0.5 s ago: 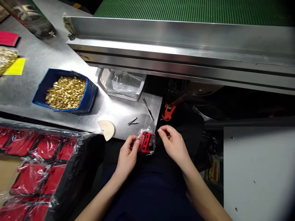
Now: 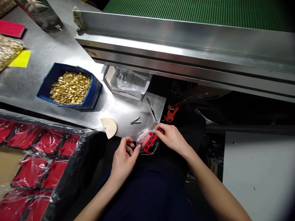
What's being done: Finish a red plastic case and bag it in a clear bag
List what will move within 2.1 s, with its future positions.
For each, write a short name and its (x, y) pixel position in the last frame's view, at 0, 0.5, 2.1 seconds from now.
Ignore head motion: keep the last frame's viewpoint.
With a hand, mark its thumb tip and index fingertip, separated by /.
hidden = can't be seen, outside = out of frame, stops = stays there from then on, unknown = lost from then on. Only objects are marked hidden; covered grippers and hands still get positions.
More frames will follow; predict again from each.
left hand: (140, 144)/(134, 142) (139, 148)/(139, 153) outside/(74, 191)

